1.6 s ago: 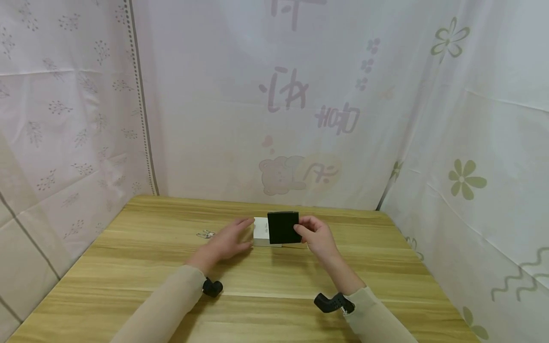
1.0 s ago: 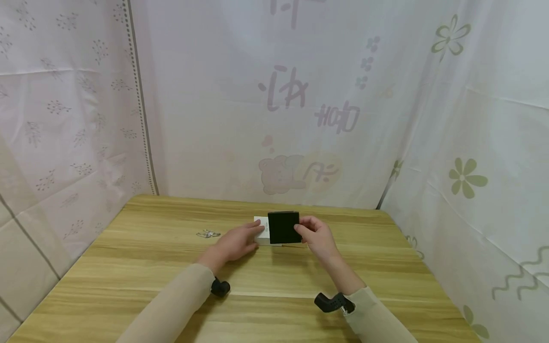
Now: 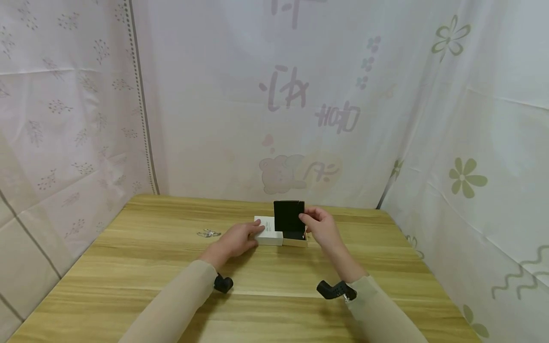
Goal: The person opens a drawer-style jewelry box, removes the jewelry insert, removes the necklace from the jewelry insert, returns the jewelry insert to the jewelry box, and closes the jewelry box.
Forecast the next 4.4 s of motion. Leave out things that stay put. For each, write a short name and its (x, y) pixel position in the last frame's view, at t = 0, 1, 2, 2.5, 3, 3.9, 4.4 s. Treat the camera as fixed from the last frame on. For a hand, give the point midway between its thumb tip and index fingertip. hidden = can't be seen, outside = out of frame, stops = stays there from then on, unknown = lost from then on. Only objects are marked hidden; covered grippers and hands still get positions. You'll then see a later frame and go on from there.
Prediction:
black jewelry insert: (289, 216) (296, 213) (298, 218) (299, 221) (299, 225) (296, 227) (295, 228)
right hand: (310, 215) (316, 209) (318, 215) (318, 218) (318, 222) (315, 224) (314, 224)

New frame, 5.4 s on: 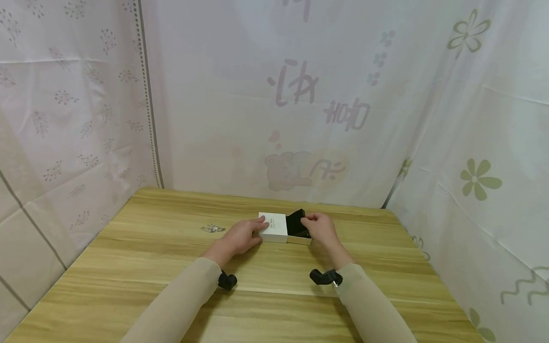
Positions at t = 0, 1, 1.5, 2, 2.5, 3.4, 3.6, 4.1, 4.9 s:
right hand: (313, 219) (314, 219) (315, 222) (316, 223) (317, 221) (313, 226) (316, 220) (321, 229) (321, 232)

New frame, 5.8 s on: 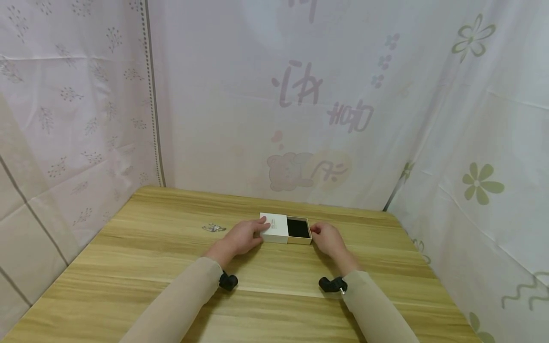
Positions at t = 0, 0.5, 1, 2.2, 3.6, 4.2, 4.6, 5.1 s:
right hand: (320, 233) (320, 233) (319, 232) (313, 232) (310, 231) stops

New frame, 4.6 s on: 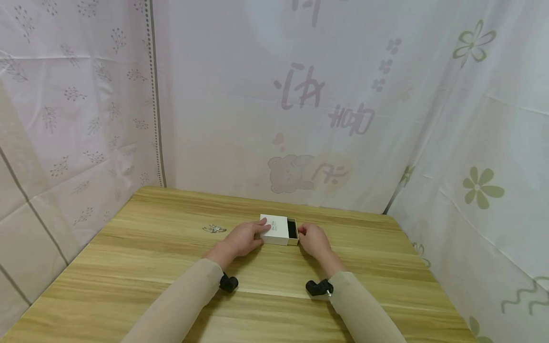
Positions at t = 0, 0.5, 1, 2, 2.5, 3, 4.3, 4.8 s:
white drawer-style jewelry box: (279, 230) (278, 230) (277, 230) (275, 229) (275, 230) (274, 230) (275, 227) (274, 218)
right hand: (308, 233) (307, 233) (305, 232) (298, 233) (296, 232) (297, 233) (303, 234) (303, 235)

